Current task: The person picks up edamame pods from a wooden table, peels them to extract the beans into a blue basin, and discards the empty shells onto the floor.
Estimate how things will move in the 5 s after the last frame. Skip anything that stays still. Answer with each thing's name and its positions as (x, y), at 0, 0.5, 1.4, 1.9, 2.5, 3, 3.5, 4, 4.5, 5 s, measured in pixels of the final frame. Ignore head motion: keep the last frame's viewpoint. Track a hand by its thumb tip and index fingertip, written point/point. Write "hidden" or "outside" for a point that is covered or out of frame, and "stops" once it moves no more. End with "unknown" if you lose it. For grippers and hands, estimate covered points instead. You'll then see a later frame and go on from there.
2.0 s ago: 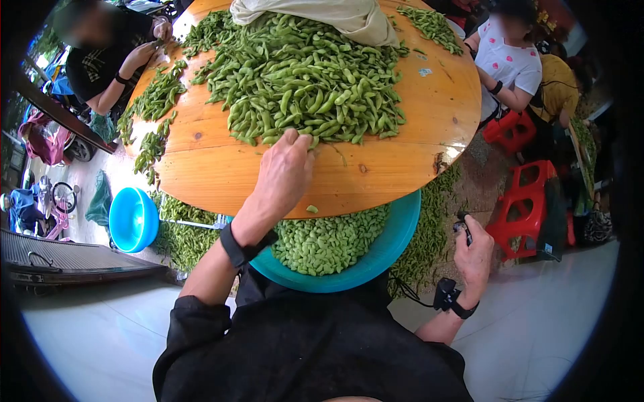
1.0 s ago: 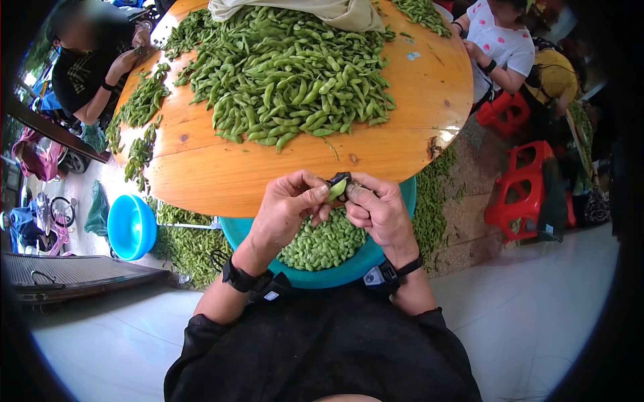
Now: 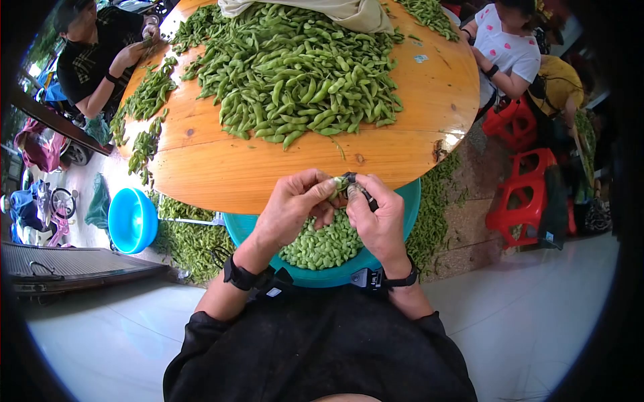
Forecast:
small black shelling blade: (361, 189) (355, 189) (351, 187) (356, 195) (433, 224) (411, 197) (354, 181) (360, 191) (346, 190) (363, 193)
green edamame pod: (339, 185) (333, 187) (334, 199) (333, 192) (414, 231) hidden hidden hidden hidden hidden
green edamame pod: hidden hidden hidden hidden hidden (283, 141) (337, 174) (341, 186) (329, 180) (344, 188)
left hand: (333, 183)/(339, 192) (327, 189)/(326, 188) (318, 200)/(317, 209) (330, 204)/(325, 209) (327, 222)/(335, 213) (283, 142)/(282, 134) (326, 182)/(323, 179) (342, 186)/(337, 183) (326, 182)/(343, 177) (338, 202)/(355, 184)
right hand: (351, 190)/(347, 179) (342, 194)/(341, 183) (346, 197)/(336, 185) (343, 201)/(342, 186) (426, 227)/(425, 215) (406, 195)/(405, 184) (345, 184)/(333, 176) (347, 194)/(339, 185) (338, 191)/(339, 177) (360, 194)/(359, 181)

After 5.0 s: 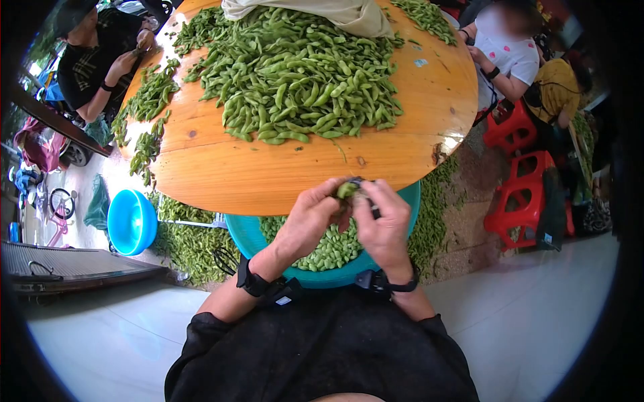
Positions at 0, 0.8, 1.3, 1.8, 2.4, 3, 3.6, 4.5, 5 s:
small black shelling blade: (365, 195) (411, 203) (364, 183) (356, 187) (365, 191) (356, 191) (386, 198) (368, 183) (364, 190)
green edamame pod: hidden hidden (339, 175) (345, 193) (341, 190) (335, 186) (363, 202) hidden hidden
green edamame pod: hidden hidden hidden hidden hidden hidden hidden (344, 169) (348, 187)
left hand: (340, 203)/(356, 186) (315, 144)/(321, 131) (337, 184)/(333, 178) (336, 198)/(333, 201) (331, 186)/(342, 198) (323, 187)/(338, 183) (343, 231)/(359, 227) (332, 184)/(330, 179) (334, 198)/(333, 194)
right hand: (362, 196)/(361, 183) (407, 203)/(405, 191) (352, 187)/(341, 173) (359, 195)/(345, 190) (352, 198)/(345, 192) (350, 193)/(350, 179) (376, 204)/(373, 196) (359, 186)/(348, 176) (356, 192)/(342, 184)

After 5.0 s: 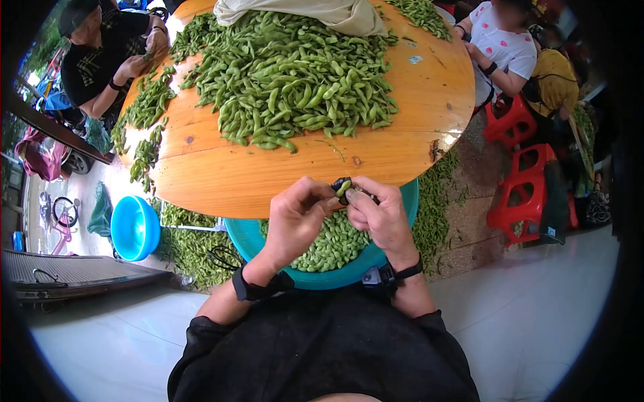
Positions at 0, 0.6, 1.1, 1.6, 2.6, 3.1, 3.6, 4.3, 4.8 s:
small black shelling blade: (359, 190) (360, 210) (363, 205) (346, 187) (363, 186) (364, 190) (353, 188) (360, 196) (406, 214)
green edamame pod: (343, 188) (341, 204) (340, 195) (331, 188) (341, 189) (335, 181) (331, 189) (333, 200) (381, 228)
left hand: (329, 199)/(328, 195) (341, 207)/(335, 202) (346, 202)/(339, 198) (330, 188)/(343, 182) (333, 196)/(338, 193) (330, 189)/(330, 183) (335, 192)/(341, 187) (329, 209)/(333, 194) (318, 233)/(331, 229)
right hand: (350, 192)/(337, 185) (349, 214)/(345, 202) (352, 204)/(349, 196) (342, 200)/(340, 186) (353, 190)/(354, 179) (347, 199)/(348, 180) (352, 193)/(349, 174) (355, 205)/(352, 188) (396, 227)/(391, 215)

